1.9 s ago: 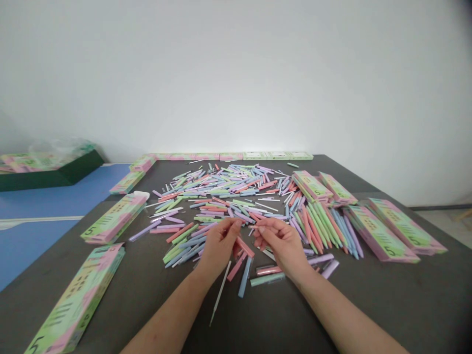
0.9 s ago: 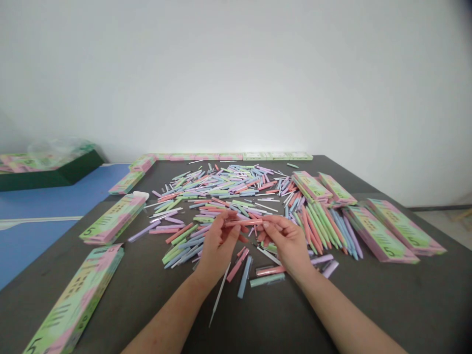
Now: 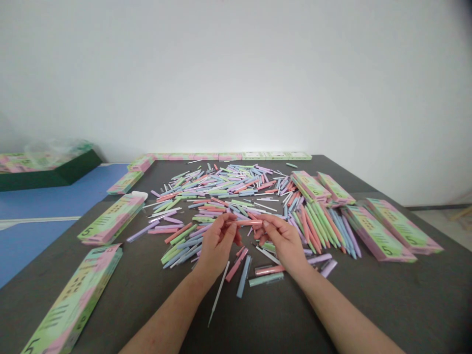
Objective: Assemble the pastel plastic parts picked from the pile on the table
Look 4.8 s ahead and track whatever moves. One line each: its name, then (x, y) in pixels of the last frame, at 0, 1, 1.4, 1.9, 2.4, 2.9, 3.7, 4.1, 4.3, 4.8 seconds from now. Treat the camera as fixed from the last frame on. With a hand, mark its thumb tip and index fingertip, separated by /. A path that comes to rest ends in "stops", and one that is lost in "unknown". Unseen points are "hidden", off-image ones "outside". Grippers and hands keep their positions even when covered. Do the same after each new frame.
pink pen barrel: (248, 223) (250, 225) (245, 224) (238, 216) (236, 216) (236, 215) (242, 219) (244, 221) (244, 219) (246, 223)
white pen refill: hidden hidden hidden hidden hidden (260, 185) (269, 206) (264, 211) stops
left hand: (238, 224)/(238, 220) (244, 227)/(242, 225) (244, 229)/(245, 232) (236, 222)/(236, 223) (235, 222)/(236, 223) (235, 221)/(236, 223) (240, 225)/(240, 224) (241, 227)/(241, 225) (241, 226)/(240, 224) (244, 228)/(244, 229)
right hand: (263, 222)/(255, 217) (264, 222)/(257, 219) (272, 210)/(266, 210) (261, 193)/(260, 191) (258, 199)/(258, 193) (259, 192)/(258, 190) (288, 195)/(284, 201) (278, 200)/(272, 206) (276, 201)/(269, 207) (275, 202)/(268, 208)

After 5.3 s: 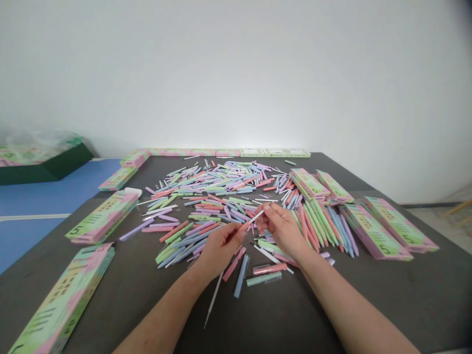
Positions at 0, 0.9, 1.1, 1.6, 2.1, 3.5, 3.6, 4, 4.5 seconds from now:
pink pen barrel: (240, 229) (238, 234) (238, 235) (241, 238) (242, 246) (232, 222) (241, 224) (248, 223) (248, 224)
white pen refill: (255, 217) (252, 219) (252, 220) (254, 220) (257, 220) (245, 225) (247, 223) (252, 221) (260, 217)
left hand: (248, 231)/(251, 236) (247, 235)/(252, 230) (246, 234)/(251, 234) (250, 239)/(253, 242) (252, 237)/(256, 242) (229, 219)/(229, 217) (234, 224)/(238, 222) (235, 225)/(241, 224) (240, 229)/(243, 226)
right hand: (265, 206)/(258, 215) (262, 207)/(258, 212) (259, 209)/(256, 214) (261, 208)/(258, 214) (264, 205)/(262, 212) (242, 229)/(244, 223) (247, 225)/(247, 219) (259, 218)/(258, 213) (267, 216)/(264, 211)

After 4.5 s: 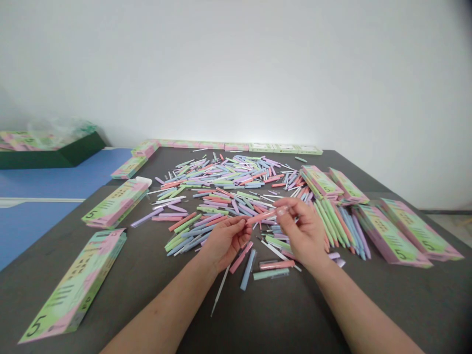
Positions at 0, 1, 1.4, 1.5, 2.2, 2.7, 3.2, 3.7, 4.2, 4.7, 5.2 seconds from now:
pink pen barrel: (258, 218) (251, 228) (261, 218) (265, 209) (260, 210) (247, 216) (252, 225) (251, 225) (250, 225) (245, 220) (242, 218)
white pen refill: (271, 212) (273, 211) (274, 211) hidden hidden hidden (287, 212) (271, 212) (263, 217) hidden hidden
left hand: (248, 223)/(252, 220) (254, 220)/(259, 223) (243, 221)/(249, 223) (240, 226)/(247, 227) (245, 235)/(248, 234) (247, 219)/(255, 214) (255, 229)/(256, 226) (255, 229)/(258, 224) (255, 228)/(257, 221) (250, 223)/(251, 218) (247, 219)/(248, 217)
right hand: (279, 211)/(276, 207) (261, 226)/(255, 210) (278, 205)/(274, 202) (282, 199)/(280, 199) (269, 208)/(269, 209) (264, 209)/(262, 212) (308, 193)/(294, 201) (286, 201)/(272, 206) (275, 208)/(268, 206) (279, 202)/(275, 205) (271, 225)/(265, 225)

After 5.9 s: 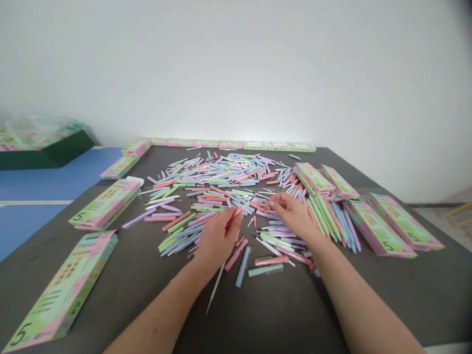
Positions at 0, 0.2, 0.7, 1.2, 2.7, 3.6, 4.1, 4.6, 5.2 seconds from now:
pink pen barrel: (235, 215) (236, 217) (243, 222) (243, 222) (240, 219) (239, 217) (241, 218) (243, 221) (249, 222)
pink pen cap: hidden hidden hidden hidden hidden (231, 194) (278, 203) (284, 203) (270, 215)
small white pen plug: (270, 201) (268, 198) (257, 210) (255, 213) (249, 210) (248, 207) (250, 211) (253, 215) hidden
left hand: (240, 216)/(241, 215) (241, 218)/(243, 216) (247, 225)/(250, 212) (247, 225)/(251, 213) (243, 222)/(247, 215) (241, 221)/(246, 212) (242, 222)/(246, 212) (246, 226)/(250, 216) (249, 228)/(254, 220)
right hand: (269, 204)/(268, 206) (270, 201)/(267, 197) (275, 199)/(272, 197) (268, 204)/(267, 203) (241, 197)/(237, 199) (228, 199)/(229, 200) (274, 203)/(274, 205) (281, 206)/(279, 203) (265, 221)/(265, 213)

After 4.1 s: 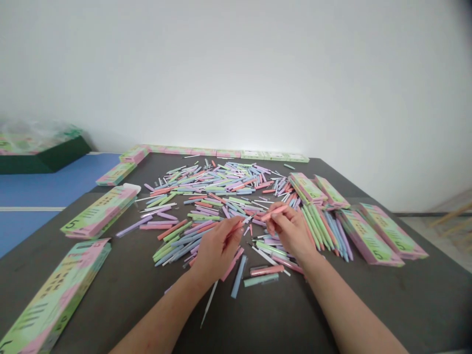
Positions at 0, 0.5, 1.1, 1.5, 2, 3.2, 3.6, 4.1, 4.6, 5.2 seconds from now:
pink pen barrel: (237, 227) (240, 230) (245, 231) (245, 232) (246, 235) (244, 232) (246, 232) (247, 234) (246, 233) (244, 232)
pink pen cap: (274, 212) (279, 213) (266, 224) (266, 226) (266, 230) (262, 227) (262, 228) (260, 232) (262, 229) (262, 229)
left hand: (239, 231)/(243, 221) (242, 235)/(247, 225) (245, 237)/(250, 229) (245, 238)/(251, 228) (246, 239)/(252, 229) (244, 236)/(249, 229) (244, 238)/(250, 229) (245, 238)/(250, 230) (243, 237)/(249, 230) (241, 237)/(247, 229)
right hand: (270, 212)/(269, 214) (276, 216)/(275, 213) (261, 231)/(261, 223) (261, 233)/(260, 227) (264, 235)/(261, 231) (263, 232)/(261, 227) (260, 231)/(259, 231) (261, 228)/(267, 242) (261, 230)/(260, 234) (258, 231)/(257, 230)

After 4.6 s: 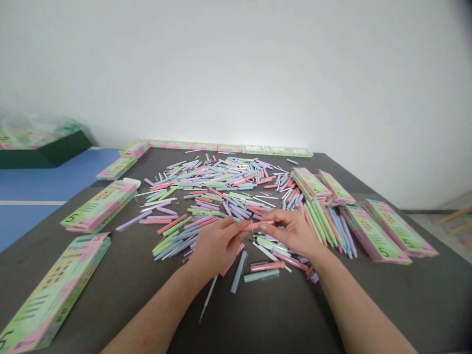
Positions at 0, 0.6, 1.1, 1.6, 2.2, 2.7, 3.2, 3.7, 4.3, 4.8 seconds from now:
pink pen barrel: (246, 228) (245, 227) (243, 223) (242, 221) (237, 215) (230, 216) (225, 214) (225, 214) (224, 215) (272, 198)
pink pen cap: (263, 224) (263, 224) (262, 220) (262, 218) (258, 216) (250, 225) (245, 227) (243, 230) (244, 226) hidden
left hand: (244, 233)/(249, 225) (241, 232)/(248, 224) (238, 225)/(240, 218) (237, 222)/(240, 222) (228, 211)/(224, 207) (223, 209)/(219, 202) (222, 209)/(216, 197) (224, 211)/(217, 199) (226, 211)/(218, 204) (233, 218)/(227, 205)
right hand: (262, 225)/(261, 229) (259, 226)/(258, 225) (260, 221)/(261, 222) (262, 217)/(263, 219) (263, 216)/(264, 216) (252, 230)/(252, 228) (248, 234)/(247, 233) (245, 236)/(241, 240) (248, 231)/(244, 235) (277, 209)/(277, 216)

